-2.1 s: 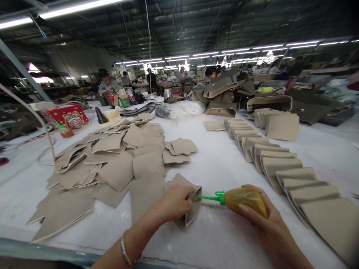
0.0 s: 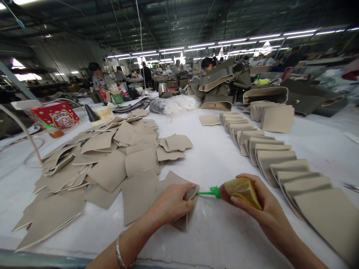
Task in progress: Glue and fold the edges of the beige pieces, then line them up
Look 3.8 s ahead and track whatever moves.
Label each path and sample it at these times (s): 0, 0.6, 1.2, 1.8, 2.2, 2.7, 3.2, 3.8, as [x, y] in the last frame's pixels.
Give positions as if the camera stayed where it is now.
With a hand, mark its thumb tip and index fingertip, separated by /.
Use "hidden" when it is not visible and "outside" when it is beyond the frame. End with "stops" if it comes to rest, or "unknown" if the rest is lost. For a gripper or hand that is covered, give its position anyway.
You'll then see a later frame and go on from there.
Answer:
glue bottle with green nozzle: [238, 193] [236, 206] [236, 211] [240, 206] [240, 201] [239, 204] [237, 221] [239, 195]
right hand: [233, 196]/[238, 180] [231, 203]/[233, 187] [231, 213]/[234, 194] [235, 211]/[239, 191] [235, 206]/[240, 188] [234, 205]/[240, 189] [233, 222]/[236, 201] [235, 197]/[240, 182]

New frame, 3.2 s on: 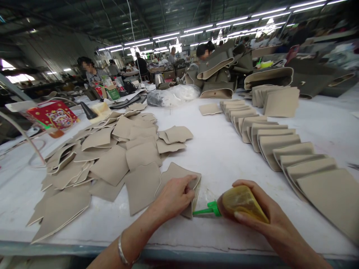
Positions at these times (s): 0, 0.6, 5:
glue bottle with green nozzle: [240, 205] [241, 181] hidden
right hand: [236, 206]/[238, 187] [237, 183]/[242, 169] unknown

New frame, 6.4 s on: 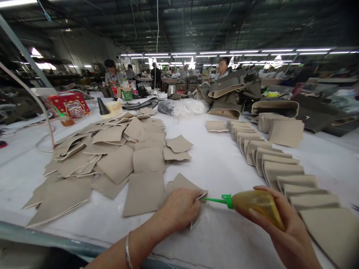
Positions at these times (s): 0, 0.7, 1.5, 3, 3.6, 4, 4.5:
glue bottle with green nozzle: [254, 207] [256, 216] [256, 208] [252, 222] [252, 232] stops
left hand: [197, 201]/[206, 195] [196, 202]/[205, 195] [200, 204]/[202, 204] [198, 205]/[204, 196] stops
right hand: [250, 207]/[257, 191] [247, 222]/[258, 200] [248, 208]/[257, 194] [245, 223]/[249, 205] [247, 233]/[247, 211] [249, 233]/[251, 212] [248, 230]/[250, 209]

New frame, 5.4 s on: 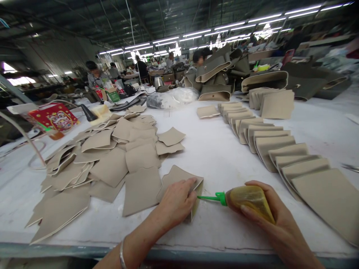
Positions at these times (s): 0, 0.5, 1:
glue bottle with green nozzle: [247, 202] [244, 218] hidden
right hand: [243, 203]/[248, 188] [241, 215]/[245, 199] unknown

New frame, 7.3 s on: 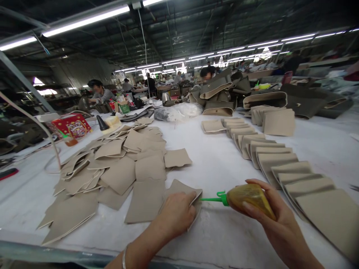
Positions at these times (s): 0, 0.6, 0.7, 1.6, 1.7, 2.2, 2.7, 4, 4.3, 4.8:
glue bottle with green nozzle: [255, 202] [244, 201] [243, 202] [244, 199] [244, 194] [242, 201] [242, 210] [243, 213] stops
left hand: [190, 207]/[199, 198] [189, 209]/[198, 192] [190, 209]/[199, 194] [194, 210]/[200, 200] [194, 210]/[200, 198] [195, 210]/[200, 197] [194, 211]/[198, 197] [198, 214]/[197, 197] stops

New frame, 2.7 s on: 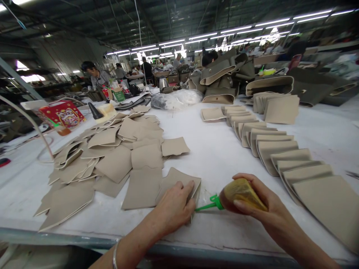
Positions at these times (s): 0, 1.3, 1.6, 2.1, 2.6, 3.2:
glue bottle with green nozzle: [240, 197] [241, 199] [239, 201] [240, 200] [241, 199] [244, 184]
right hand: [235, 198]/[236, 180] [235, 204]/[236, 184] [234, 205]/[236, 187] [235, 203]/[237, 185] [235, 199]/[237, 181] [239, 188]/[245, 173]

